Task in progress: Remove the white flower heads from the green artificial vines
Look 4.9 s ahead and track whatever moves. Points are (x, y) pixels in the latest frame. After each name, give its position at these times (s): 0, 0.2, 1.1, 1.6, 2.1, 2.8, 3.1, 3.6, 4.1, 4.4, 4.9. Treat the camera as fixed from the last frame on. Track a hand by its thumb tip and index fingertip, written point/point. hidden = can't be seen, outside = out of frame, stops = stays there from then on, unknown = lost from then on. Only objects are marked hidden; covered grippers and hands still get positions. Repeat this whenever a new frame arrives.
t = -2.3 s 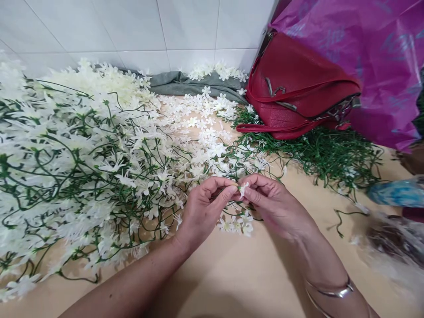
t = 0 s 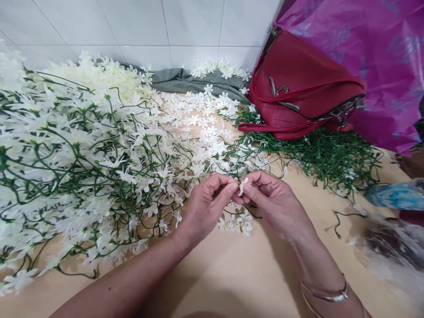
green artificial vine sprig: (237, 179) (246, 182) (239, 181) (234, 179) hidden hidden hidden hidden hidden hidden hidden
left hand: (237, 184)/(238, 188) (214, 166)/(210, 150) (239, 191)/(242, 186) (230, 180)/(228, 181) (212, 168)/(208, 164) (235, 185)/(240, 186) (221, 175)/(220, 176) (215, 170)/(214, 169) (216, 170)/(215, 169) (216, 168)/(216, 164) (217, 170)/(215, 170)
right hand: (242, 184)/(244, 186) (256, 177)/(257, 178) (250, 188)/(246, 191) (242, 189)/(239, 191) (221, 207)/(216, 206) (244, 190)/(244, 192) (253, 179)/(258, 178) (281, 168)/(289, 165) (223, 203)/(220, 211) (223, 204)/(220, 208) (239, 190)/(238, 193)

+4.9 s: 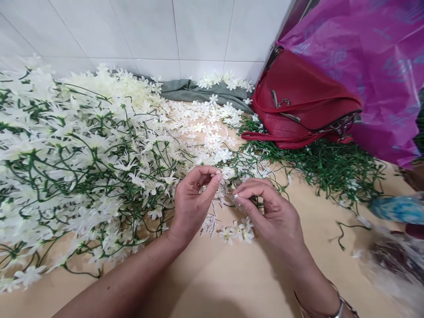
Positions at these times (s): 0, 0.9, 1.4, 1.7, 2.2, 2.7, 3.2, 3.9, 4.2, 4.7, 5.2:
white flower head: (237, 201) (237, 186) (241, 188) (241, 186) (243, 184) (242, 185) (247, 186) (250, 194) (254, 189) (250, 196) (253, 194)
left hand: (221, 176)/(219, 176) (231, 185)/(233, 183) (238, 189)/(242, 189) (239, 189)/(241, 182) (239, 189)/(240, 184) (240, 190)/(240, 187) (237, 187)/(244, 183) (219, 181)/(216, 181) (241, 194)/(246, 180) (234, 188)/(238, 191) (233, 194)/(238, 195)
right hand: (243, 196)/(241, 199) (244, 193)/(244, 195) (242, 192)/(242, 197) (242, 192)/(242, 196) (244, 190)/(243, 192) (245, 191)/(245, 196) (251, 189)/(257, 194) (249, 193)/(256, 194) (253, 189)/(262, 191) (253, 195)/(261, 195) (254, 193)/(258, 192)

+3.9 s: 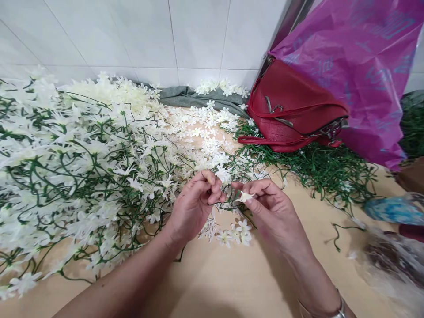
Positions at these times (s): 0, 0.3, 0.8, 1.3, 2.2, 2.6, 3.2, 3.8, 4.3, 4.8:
green artificial vine sprig: (227, 193) (232, 193) (231, 195) (236, 195) (236, 194) (236, 193) (235, 191) (235, 194) (236, 198) (235, 194)
left hand: (215, 184)/(212, 185) (236, 196)/(241, 183) (230, 191)/(234, 194) (230, 197)/(234, 198) (235, 197)/(235, 200) (235, 198)/(235, 202) (235, 195)/(235, 199) (233, 194)/(235, 193) (235, 197)/(236, 199) (235, 197)/(235, 200)
right hand: (244, 196)/(252, 197) (248, 192)/(257, 194) (248, 198)/(256, 198) (249, 196)/(253, 195) (239, 198)/(247, 199) (238, 198)/(245, 199) (239, 195)/(242, 193) (240, 193)/(241, 192) (239, 198)/(244, 200) (235, 199)/(240, 201)

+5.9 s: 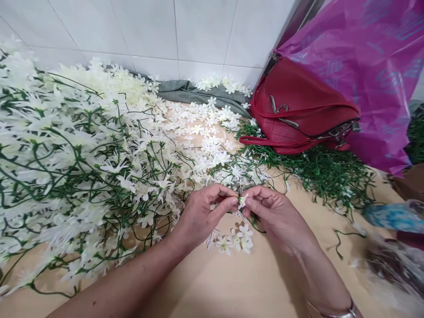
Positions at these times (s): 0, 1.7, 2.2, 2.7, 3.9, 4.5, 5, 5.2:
white flower head: (242, 202) (248, 187) hidden hidden hidden hidden hidden hidden
white flower head: hidden hidden hidden hidden (193, 246) (193, 233) (184, 231) (186, 231)
left hand: (237, 200)/(236, 200) (233, 195)/(236, 192) (149, 230)/(95, 184) (207, 312)/(226, 293) (190, 249)/(199, 239) (185, 239)/(180, 248) (184, 234)/(184, 226) (181, 232)/(184, 228)
right hand: (242, 198)/(243, 201) (255, 187)/(251, 184) (252, 192)/(247, 190) (237, 217)/(236, 221) (202, 242)/(202, 251) (210, 227)/(202, 229) (220, 208)/(217, 212) (224, 205)/(216, 206)

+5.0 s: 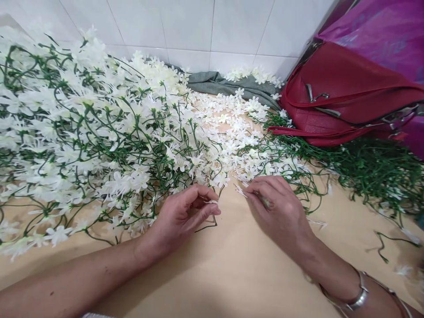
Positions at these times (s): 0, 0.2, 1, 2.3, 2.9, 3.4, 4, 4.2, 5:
white flower head: (214, 204) (216, 204) hidden (240, 196) (242, 201) (240, 202) (247, 197) (244, 202) (244, 196)
left hand: (216, 206)/(214, 201) (213, 204)/(214, 202) (263, 305)/(279, 306) (244, 201)/(245, 191) (246, 204)/(251, 196) (245, 203)/(256, 200) (249, 204)/(243, 196) (248, 202)/(240, 202) (241, 200)/(240, 194)
right hand: (248, 190)/(245, 193) (253, 187)/(246, 187) (259, 185)/(253, 186) (248, 199)/(252, 206) (249, 200)/(255, 204) (246, 197)/(243, 198) (249, 196)/(251, 199) (246, 200)/(248, 204) (250, 195)/(246, 195)

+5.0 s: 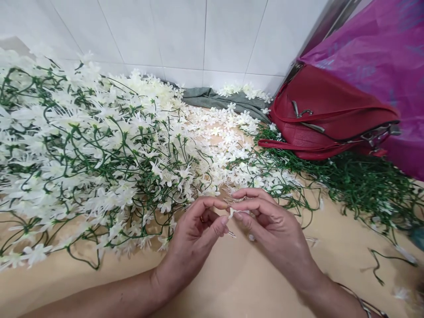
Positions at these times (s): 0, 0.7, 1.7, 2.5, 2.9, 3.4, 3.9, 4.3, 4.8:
bare green vine stem: hidden hidden hidden (251, 155) (248, 128) (207, 114) hidden hidden hidden
left hand: (227, 218)/(227, 211) (232, 221)/(231, 222) (238, 204)/(247, 196) (240, 151)/(238, 155) (235, 132)/(225, 133) (189, 135)/(208, 117) (195, 161)/(208, 166) (208, 146)/(211, 151) (252, 199)/(247, 195)
right hand: (237, 212)/(233, 213) (238, 219)/(240, 231) (239, 212)/(249, 232) (240, 214)/(241, 230) (241, 214)/(242, 230) (239, 213)/(242, 229) (239, 212)/(242, 228) (240, 213)/(241, 228) (241, 203)/(246, 215)

